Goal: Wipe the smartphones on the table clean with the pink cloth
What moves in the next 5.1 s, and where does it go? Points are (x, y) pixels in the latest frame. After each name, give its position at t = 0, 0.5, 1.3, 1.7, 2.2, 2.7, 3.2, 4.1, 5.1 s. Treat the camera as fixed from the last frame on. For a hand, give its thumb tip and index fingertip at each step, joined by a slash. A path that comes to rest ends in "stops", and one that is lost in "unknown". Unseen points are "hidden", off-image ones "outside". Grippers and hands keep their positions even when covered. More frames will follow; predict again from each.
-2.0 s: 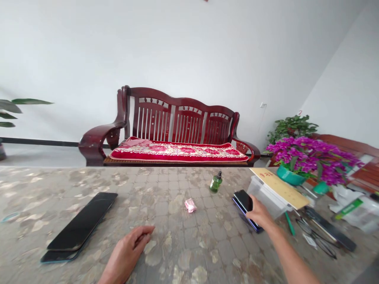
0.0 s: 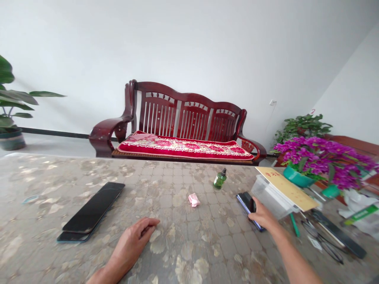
black smartphone: (96, 206) (96, 206) (96, 206) (98, 205) (99, 204) (154, 212) (161, 215) (166, 225) (166, 227)
small pink cloth: (194, 200) (194, 200) (194, 196) (196, 196) (195, 195) (198, 195) (200, 195) (199, 196) (174, 212)
left hand: (153, 227)/(158, 227) (151, 230)/(159, 228) (119, 211)/(124, 198) (106, 210)/(97, 199) (104, 208)/(96, 192) (154, 226)/(150, 204) (163, 229)/(157, 212) (164, 255)/(165, 220) (155, 257)/(165, 237)
right hand: (251, 215)/(252, 197) (231, 205)/(230, 195) (194, 197)/(192, 194) (195, 196)/(194, 194) (195, 196)/(193, 193) (196, 195)/(195, 192) (199, 195)/(196, 191) (199, 195)/(197, 191) (178, 215)/(169, 213)

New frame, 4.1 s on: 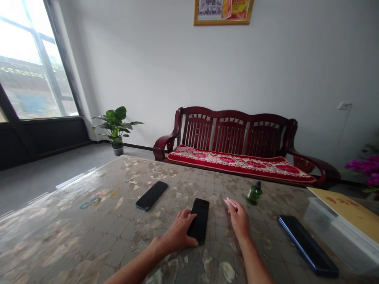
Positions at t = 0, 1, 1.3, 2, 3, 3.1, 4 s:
small pink cloth: (230, 204) (204, 209) (202, 201) (199, 204) (195, 201) (195, 205) (194, 198)
left hand: (195, 244)/(197, 216) (188, 244)/(196, 229) (190, 244)/(197, 231) (191, 242)/(197, 233) (193, 242)/(197, 235) (193, 242)/(198, 235) (194, 242)/(195, 238)
right hand: (229, 202)/(228, 200) (208, 214)/(201, 211) (207, 204)/(202, 204) (204, 206)/(199, 206) (200, 204)/(196, 205) (199, 207)/(195, 209) (198, 200)/(195, 203)

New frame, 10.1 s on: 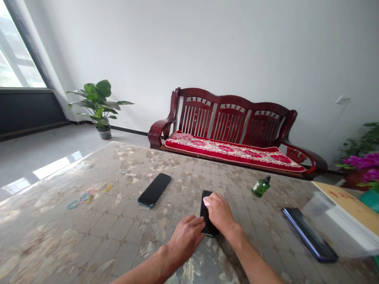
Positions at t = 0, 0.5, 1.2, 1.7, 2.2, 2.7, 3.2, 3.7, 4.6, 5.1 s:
small pink cloth: (206, 202) (204, 201) (209, 210) (213, 208) (214, 207) (215, 207) (213, 208) (211, 210) (206, 215) (203, 216)
right hand: (209, 202)/(204, 203) (206, 200)/(202, 201) (212, 210)/(206, 211) (218, 209)/(210, 209) (218, 208)/(211, 208) (219, 209)/(213, 210) (218, 210)/(211, 211) (216, 212)/(209, 215) (211, 215)/(205, 219) (208, 215)/(202, 220)

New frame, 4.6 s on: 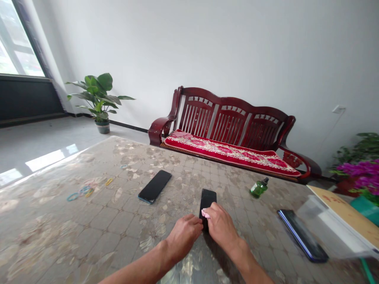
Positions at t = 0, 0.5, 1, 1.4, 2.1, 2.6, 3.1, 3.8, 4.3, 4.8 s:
small pink cloth: (205, 213) (202, 213) (205, 216) (211, 205) (211, 216) (212, 213) (213, 207) (227, 202) (227, 202) (221, 209)
left hand: (203, 228)/(202, 233) (202, 228)/(200, 235) (202, 228)/(202, 233) (201, 229)/(201, 233) (202, 228)/(202, 233) (201, 229)/(202, 233) (201, 229)/(205, 231) (201, 209)/(218, 206) (196, 217)/(200, 197) (194, 222)/(195, 203)
right hand: (210, 213)/(204, 217) (207, 212)/(201, 217) (210, 216)/(204, 220) (215, 206)/(208, 209) (217, 216)/(209, 219) (215, 213)/(210, 219) (216, 208)/(210, 203) (227, 204)/(224, 199) (227, 203)/(224, 199) (223, 212)/(216, 208)

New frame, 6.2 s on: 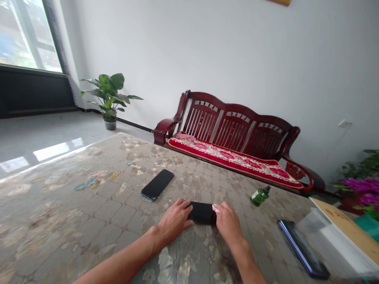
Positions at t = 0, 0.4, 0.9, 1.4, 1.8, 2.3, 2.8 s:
small pink cloth: (216, 208) (207, 207) (201, 209) (202, 215) (203, 216) (206, 216) (215, 209)
right hand: (218, 210)/(211, 208) (212, 208)/(205, 208) (207, 210)/(199, 210) (208, 217)/(200, 218) (209, 219)/(200, 219) (210, 219)/(203, 219) (219, 210)/(212, 208)

